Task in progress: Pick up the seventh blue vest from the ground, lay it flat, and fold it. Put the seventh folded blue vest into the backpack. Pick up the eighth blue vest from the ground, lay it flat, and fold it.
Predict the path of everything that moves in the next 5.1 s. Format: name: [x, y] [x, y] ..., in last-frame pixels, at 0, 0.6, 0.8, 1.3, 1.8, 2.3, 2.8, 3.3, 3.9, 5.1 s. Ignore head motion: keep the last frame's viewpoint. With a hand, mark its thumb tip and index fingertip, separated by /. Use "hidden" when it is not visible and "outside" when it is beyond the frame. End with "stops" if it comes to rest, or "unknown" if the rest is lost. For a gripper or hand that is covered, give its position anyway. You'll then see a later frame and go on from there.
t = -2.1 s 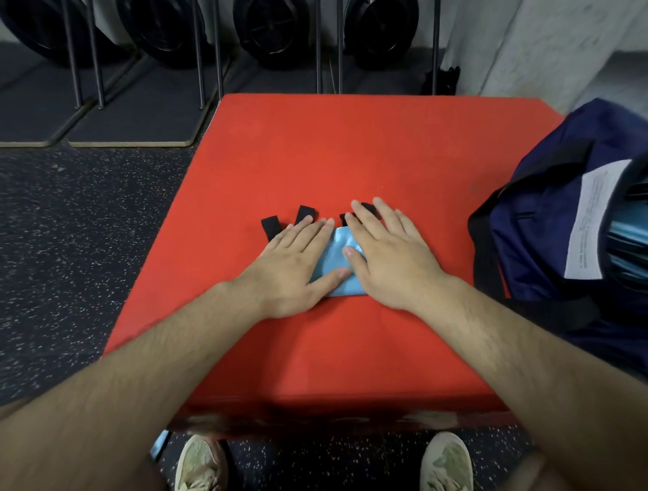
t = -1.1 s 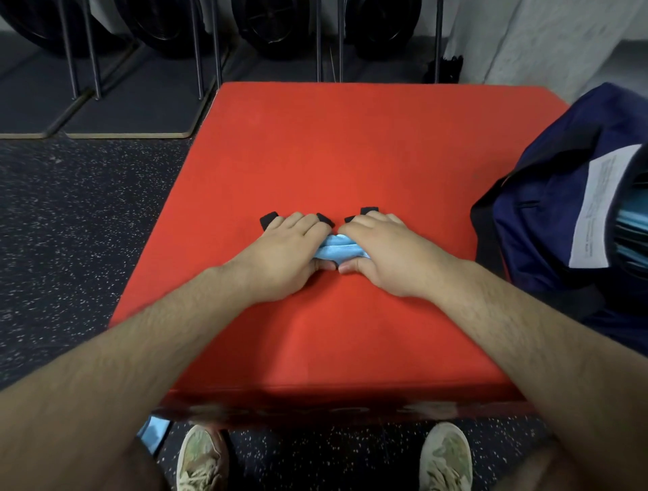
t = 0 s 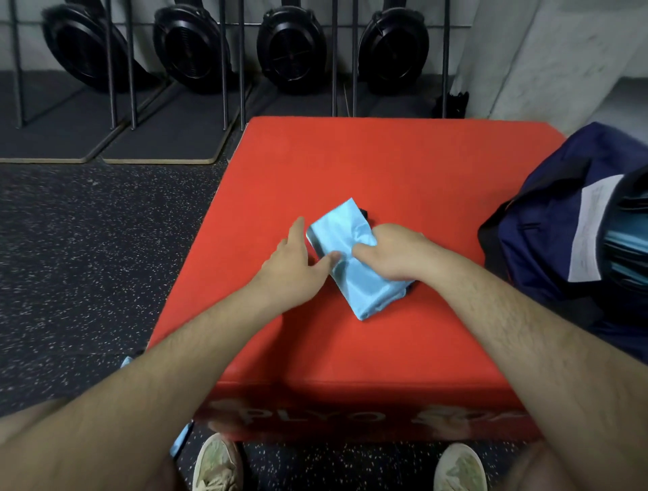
light blue vest with black trim: [354, 259] [370, 197] [400, 201] outside outside outside outside outside outside hidden
left hand: [339, 252]/[301, 215] [361, 212]/[371, 169] [375, 212]/[397, 163] [542, 187]/[538, 129] [630, 194]/outside [647, 205]/outside [616, 230]/[609, 213] [615, 233]/[589, 211] [571, 125]/[552, 128] [72, 424]/[70, 425]
right hand: [351, 244]/[373, 260] [377, 195]/[413, 136] [401, 206]/[406, 128] [593, 173]/[617, 118] outside outside outside [639, 241]/[638, 224] [611, 149]/[590, 136] [85, 411]/[94, 400]

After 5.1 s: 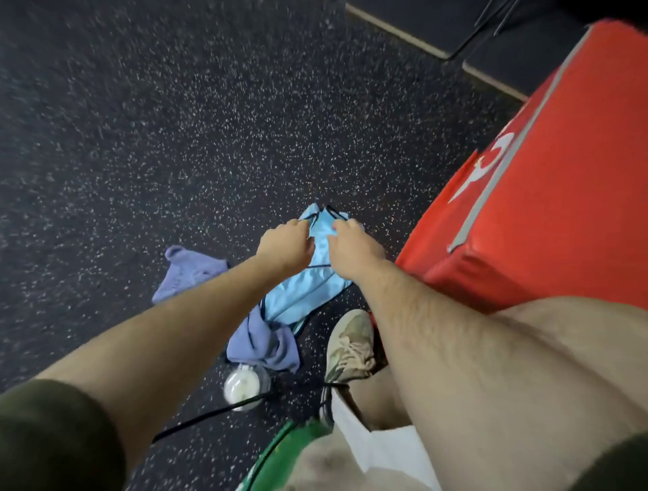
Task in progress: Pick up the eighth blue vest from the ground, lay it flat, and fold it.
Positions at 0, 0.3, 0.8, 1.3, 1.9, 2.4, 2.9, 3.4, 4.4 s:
light blue vest with black trim: [309, 273] [316, 255] [318, 258] [317, 265] [322, 258] [325, 252] [338, 201] outside hidden
left hand: [309, 235]/[302, 234] [310, 273]/[301, 264] [289, 273]/[287, 272] [314, 233]/[302, 237] [308, 194]/[306, 190] [336, 178]/[314, 180] [357, 64]/[344, 58] unknown
right hand: [337, 235]/[335, 229] [338, 258]/[342, 250] [334, 262]/[341, 252] [328, 231]/[321, 204] [349, 188]/[352, 199] [347, 202]/[340, 200] [367, 109]/[361, 91] outside unknown

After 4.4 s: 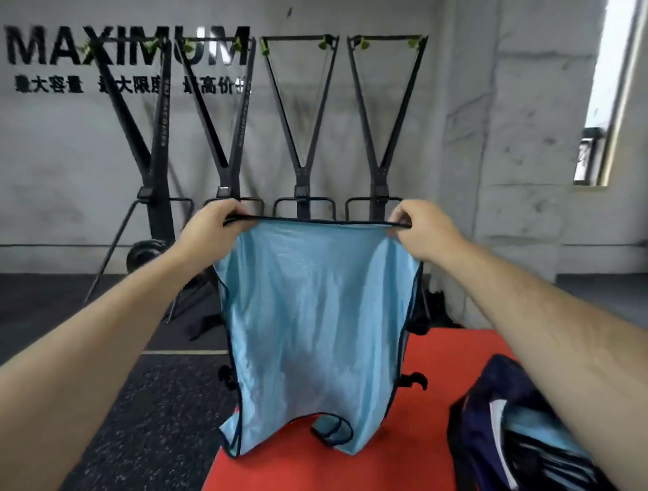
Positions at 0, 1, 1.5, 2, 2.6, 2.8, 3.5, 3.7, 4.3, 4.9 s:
light blue vest with black trim: [316, 324] [330, 371] [328, 363] [342, 355] [338, 340] [333, 342] [344, 383] [345, 384] [343, 388] [351, 387]
left hand: [256, 219]/[251, 220] [285, 336]/[273, 300] [259, 301]/[268, 300] [296, 311]/[289, 275] [262, 290]/[262, 269] [255, 305]/[261, 290] [274, 325]/[255, 320] [283, 350]/[268, 331] [269, 417]/[283, 396] [315, 426]/[320, 402]
right hand: [391, 231]/[392, 228] [403, 296]/[401, 292] [422, 307]/[406, 311] [428, 294]/[418, 296] [398, 310]/[412, 291] [443, 297]/[427, 298] [415, 328]/[437, 321] [400, 348]/[418, 333] [416, 424]/[408, 402] [405, 421]/[397, 397]

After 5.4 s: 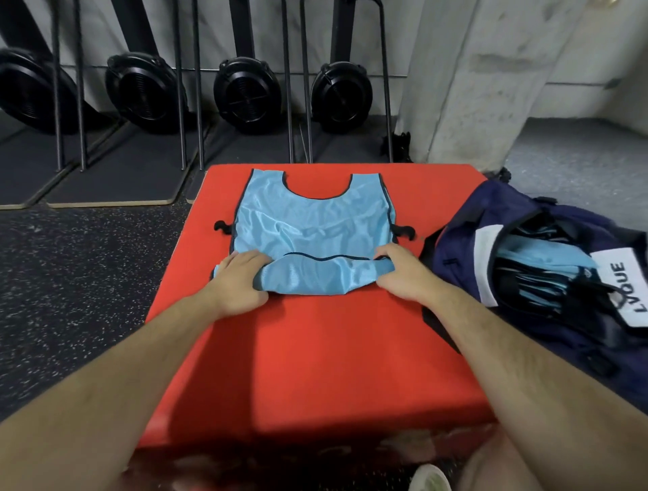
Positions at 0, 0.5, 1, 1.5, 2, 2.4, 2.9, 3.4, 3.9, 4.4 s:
light blue vest with black trim: [316, 235] [312, 269] [316, 299] [319, 307] [322, 305] [319, 296] [315, 304] [321, 289] stops
left hand: [264, 296]/[273, 268] [257, 340]/[263, 314] [280, 378]/[277, 372] [309, 389]/[305, 386] [229, 402]/[230, 367] [219, 368]/[228, 340] [199, 376]/[221, 375] [217, 309]/[216, 294] [194, 295]/[208, 289] [190, 298]/[183, 292]
right hand: [382, 280]/[373, 267] [398, 331]/[392, 301] [401, 378]/[392, 374] [372, 365]/[365, 364] [242, 394]/[245, 376] [252, 344]/[263, 359] [232, 390]/[250, 388] [231, 310]/[234, 289] [216, 318]/[220, 285] [228, 324]/[236, 282]

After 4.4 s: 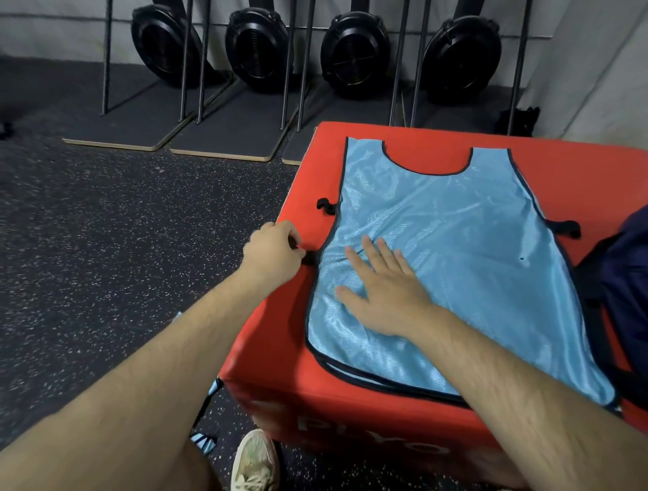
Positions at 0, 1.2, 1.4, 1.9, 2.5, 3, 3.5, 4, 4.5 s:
light blue vest with black trim: [446, 266] [422, 268] [422, 265] [422, 266] [432, 267] [450, 280] [455, 281] [455, 283] [449, 270]
left hand: [301, 251]/[296, 243] [408, 259]/[391, 242] [411, 263]/[398, 238] [503, 300]/[501, 268] [562, 353]/[552, 309] [562, 371]/[547, 367] [564, 355]/[544, 355] [533, 359]/[518, 355] [440, 344]/[445, 340]
right hand: [340, 285]/[349, 243] [463, 289]/[479, 261] [491, 297]/[508, 268] [550, 305]/[557, 276] [570, 334]/[566, 299] [612, 361]/[572, 330] [590, 356]/[580, 346] [580, 352]/[576, 341] [593, 343]/[590, 339]

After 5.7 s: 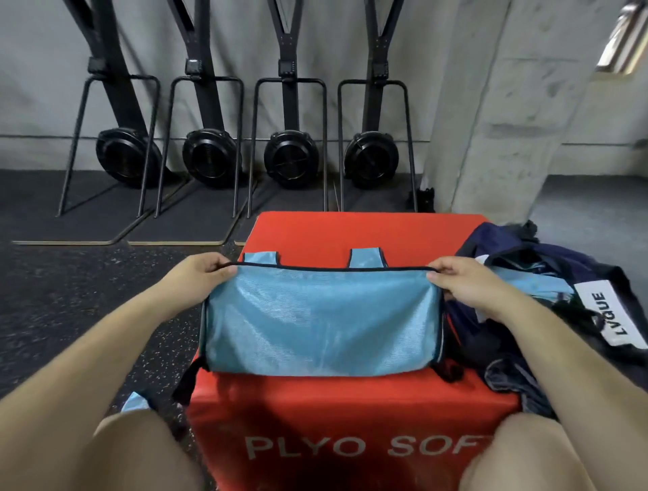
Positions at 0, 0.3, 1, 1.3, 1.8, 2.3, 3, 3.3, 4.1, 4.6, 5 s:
light blue vest with black trim: [322, 316] [317, 304] [319, 301] [317, 306] [316, 290] [323, 241] [325, 258] [330, 210] [332, 291] [331, 297] [330, 301]
left hand: [238, 267]/[233, 277] [238, 250]/[232, 259] [257, 243]/[251, 251] [257, 250]/[256, 244] [241, 236]/[249, 239] [225, 179]/[234, 179] [241, 165]/[243, 168] [245, 190]/[249, 183] [269, 332]/[277, 326] [283, 338]/[284, 334] [265, 332]/[260, 335]
right hand: [427, 275]/[422, 279] [392, 243]/[390, 247] [375, 243]/[375, 244] [373, 251]/[368, 246] [379, 236]/[374, 236] [422, 202]/[414, 192] [420, 180]/[418, 187] [426, 194]/[420, 191] [405, 327]/[398, 321] [322, 339]/[318, 322] [278, 343]/[279, 346]

